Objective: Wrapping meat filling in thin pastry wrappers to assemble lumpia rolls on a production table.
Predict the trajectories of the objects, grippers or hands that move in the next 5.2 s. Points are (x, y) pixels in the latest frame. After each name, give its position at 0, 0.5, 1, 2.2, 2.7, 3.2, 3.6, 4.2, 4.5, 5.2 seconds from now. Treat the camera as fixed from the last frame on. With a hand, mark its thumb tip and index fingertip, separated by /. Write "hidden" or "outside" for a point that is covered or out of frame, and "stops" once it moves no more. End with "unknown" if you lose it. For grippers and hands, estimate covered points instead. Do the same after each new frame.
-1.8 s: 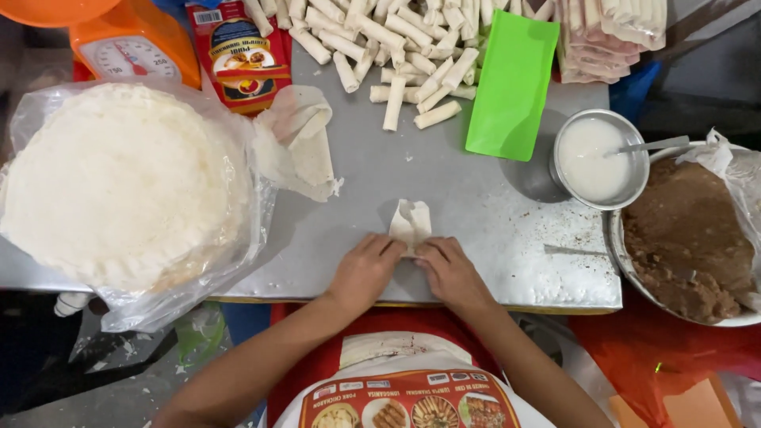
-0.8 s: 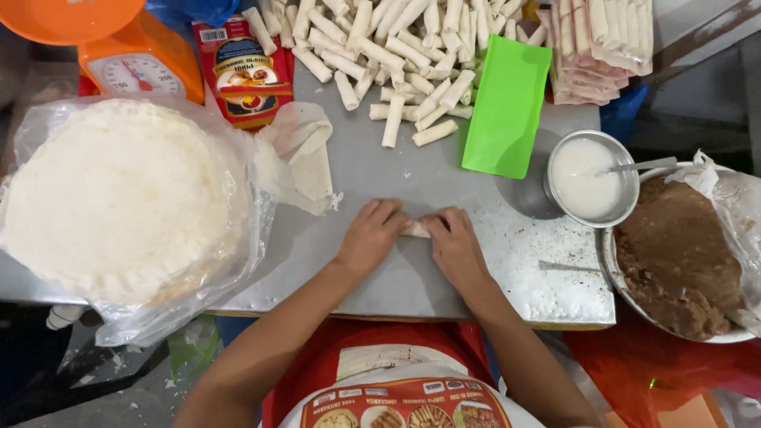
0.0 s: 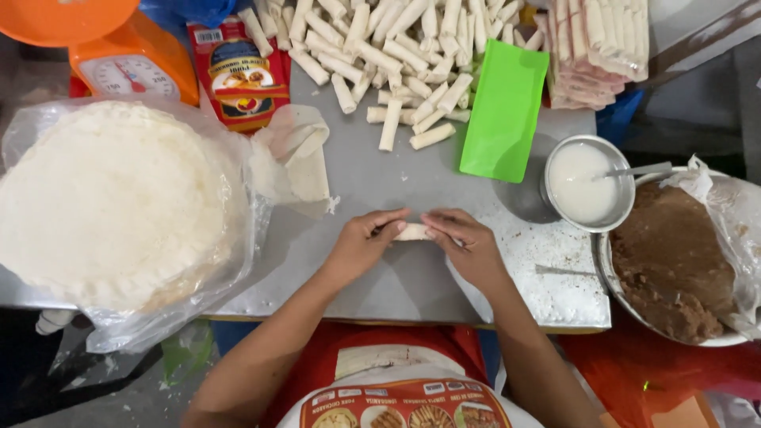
lumpia roll: (413, 232) (392, 134) hidden hidden hidden hidden hidden hidden hidden hidden
ragged lumpia wrapper: (293, 155) (293, 155) (421, 306) (424, 220) (417, 214) (422, 215) (420, 216) (423, 221) stops
metal fork: hidden hidden hidden hidden hidden hidden hidden hidden (677, 288) (643, 257)
left hand: (404, 224)/(410, 211) (326, 229)/(311, 202) (392, 299)/(399, 250) (386, 260)/(391, 260) (398, 267)/(404, 263) (394, 271)/(396, 270) (396, 269)/(399, 266) (392, 268)/(409, 259) (403, 269)/(411, 258) (397, 270)/(403, 267)
right hand: (429, 233)/(424, 217) (426, 235)/(436, 171) (407, 293)/(409, 288) (582, 186)/(595, 164) (402, 241)/(411, 203) (375, 229)/(381, 193) (386, 220)/(390, 184) (579, 246)/(632, 219) (657, 312)/(657, 317) (668, 274)/(675, 264)

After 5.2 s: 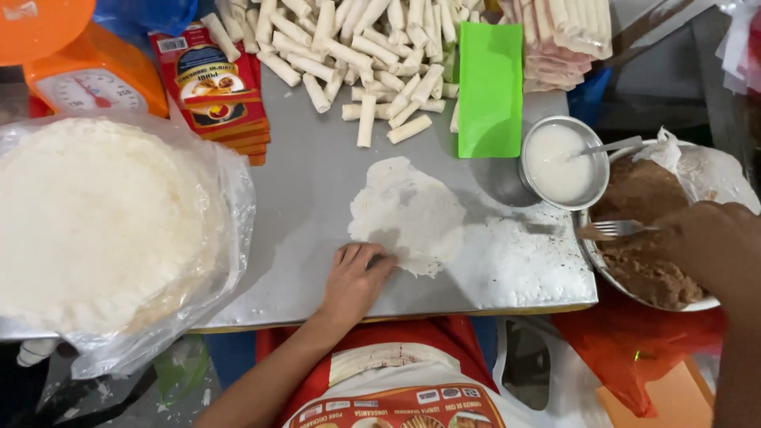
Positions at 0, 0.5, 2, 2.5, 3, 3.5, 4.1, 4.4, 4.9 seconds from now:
ragged lumpia wrapper: (407, 215) (407, 214) (411, 197) (409, 197) (407, 196) (390, 225) (398, 223) (399, 211) (399, 208)
metal fork: (624, 228) (433, 231) (681, 276) stops
dollop of meat filling: (589, 232) (396, 239) hidden hidden hidden hidden hidden hidden hidden
left hand: (389, 264)/(394, 261) (388, 260)/(385, 271) (397, 231)/(407, 202) (398, 234)/(401, 221) (377, 219)/(377, 216) (362, 268)/(376, 246) (398, 253)/(396, 247) (399, 232)/(398, 232) (390, 217)/(394, 207)
right hand: (651, 243)/(657, 234) (491, 234)/(463, 231) (495, 220)/(498, 214) (436, 240)/(425, 228) (438, 227)/(432, 227) (411, 283)/(393, 260) (405, 261)/(409, 245) (405, 236)/(406, 232) (409, 219)/(408, 207)

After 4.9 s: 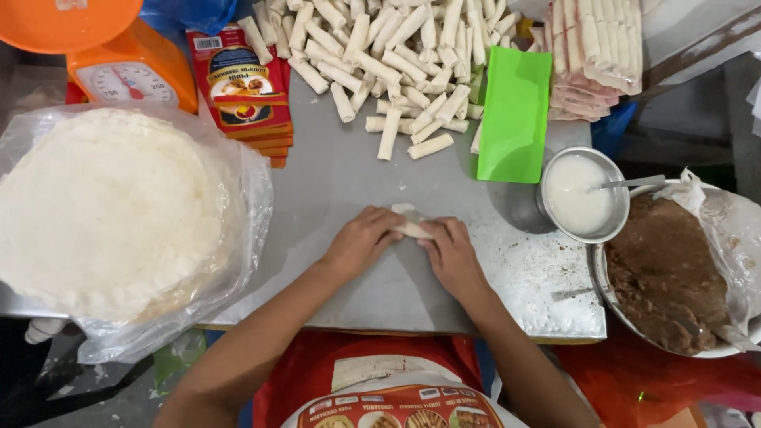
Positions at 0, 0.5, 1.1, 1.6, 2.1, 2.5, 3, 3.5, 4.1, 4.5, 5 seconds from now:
ragged lumpia wrapper: (411, 226) (416, 207) (433, 319) hidden hidden hidden hidden hidden hidden hidden hidden
thin bunch of round wrappers: hidden hidden hidden hidden hidden (93, 195) (68, 210) (67, 206) (412, 258) (407, 243) (417, 239)
left hand: (401, 234)/(406, 225) (404, 204)/(411, 202) (348, 236)/(344, 214) (314, 263)/(310, 249) (219, 227)/(159, 181) (98, 223)/(119, 273) (39, 256)/(39, 207) (90, 349)/(136, 313) (363, 275)/(368, 271) (360, 259)/(373, 265) (394, 279)/(374, 237)
right hand: (420, 238)/(420, 225) (430, 210)/(423, 202) (434, 302)/(423, 301) (399, 293)/(400, 261) (410, 292)/(412, 270) (413, 290)/(412, 270) (414, 289)/(413, 270) (413, 293)/(412, 270) (466, 249)/(485, 218) (396, 296)/(387, 271) (394, 292)/(392, 274)

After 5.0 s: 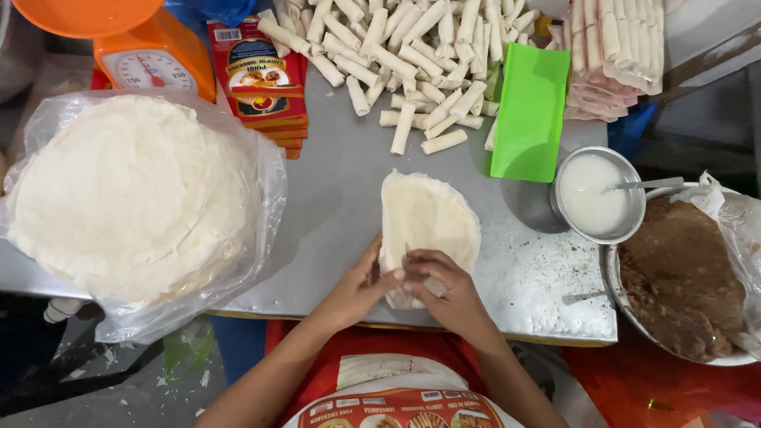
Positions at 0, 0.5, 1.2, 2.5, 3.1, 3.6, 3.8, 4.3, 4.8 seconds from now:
thin bunch of round wrappers: (429, 232) (425, 248) (463, 251) (463, 258) (558, 250) (445, 261) (437, 264) stops
bunch of round wrappers: hidden hidden hidden (402, 255) (266, 179) (132, 190) stops
left hand: (405, 270)/(386, 228) (367, 245)/(377, 235) (367, 238)/(375, 237) (371, 243)/(383, 237) (214, 134)/(213, 125) (226, 184)/(176, 159) (405, 251)/(400, 238) (403, 266)/(410, 249) (413, 266)/(398, 235)
right hand: (404, 284)/(403, 266) (478, 266)/(463, 270) (472, 256)/(467, 259) (484, 238)/(484, 241) (618, 248)/(626, 231) (431, 256)/(422, 257) (405, 262)/(404, 265) (416, 271)/(420, 274) (414, 270)/(421, 280)

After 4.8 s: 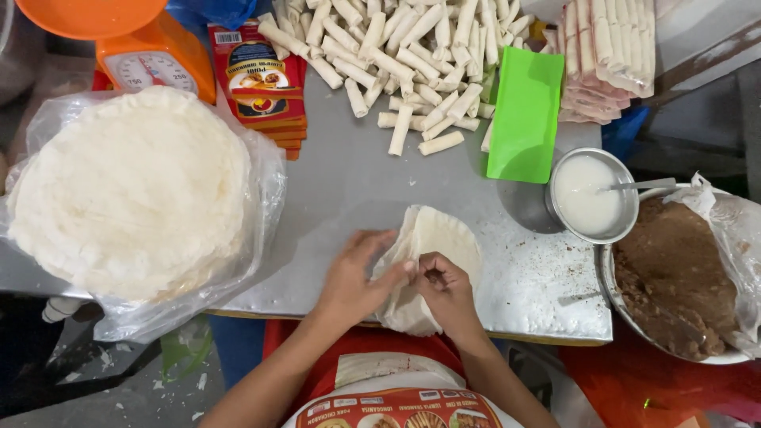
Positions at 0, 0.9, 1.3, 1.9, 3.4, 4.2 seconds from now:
thin bunch of round wrappers: (430, 266) (424, 267) (423, 266) (423, 266) (422, 284) (318, 190)
bunch of round wrappers: (128, 190) (111, 172) (59, 159) (118, 167) (304, 188) hidden
left hand: (409, 265)/(395, 236) (156, 191)/(144, 171) (43, 219)/(37, 204) (181, 190)/(173, 159) (422, 257)/(412, 249) (354, 210)/(323, 168)
right hand: (410, 270)/(417, 280) (427, 272)/(430, 273) (425, 271)/(429, 270) (427, 271)/(430, 271) (428, 279)/(442, 260) (476, 220)/(467, 212)

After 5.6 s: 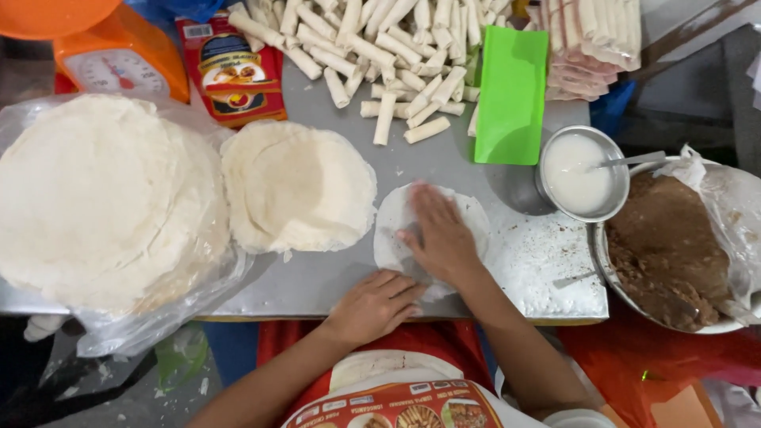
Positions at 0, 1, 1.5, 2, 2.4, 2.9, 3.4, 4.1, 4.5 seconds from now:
metal fork: hidden (742, 273) (657, 243) (464, 259) (461, 263) (675, 260) (539, 248) (686, 273) (702, 297)
thin round lumpia wrapper: (430, 235) (436, 239) (435, 240) (435, 239) (433, 239) (432, 238) (433, 241) (447, 221) (431, 211)
dollop of meat filling: hidden hidden (614, 234) (433, 259) (427, 255) (426, 255) (426, 255) hidden hidden
left hand: (420, 306)/(419, 293) (413, 292)/(420, 283) (411, 294)/(418, 282) (404, 288)/(410, 289) (406, 287)/(409, 290) (406, 287)/(415, 281) (406, 292)/(416, 282) (434, 209)/(426, 198) (414, 250)/(429, 225)
right hand: (398, 234)/(412, 193) (752, 295)/(760, 282) (692, 289)/(658, 248) (512, 278)/(479, 265) (504, 287)/(472, 273) (714, 275)/(712, 275) (609, 277)/(570, 247) (669, 285)/(671, 290) (428, 256)/(428, 242)

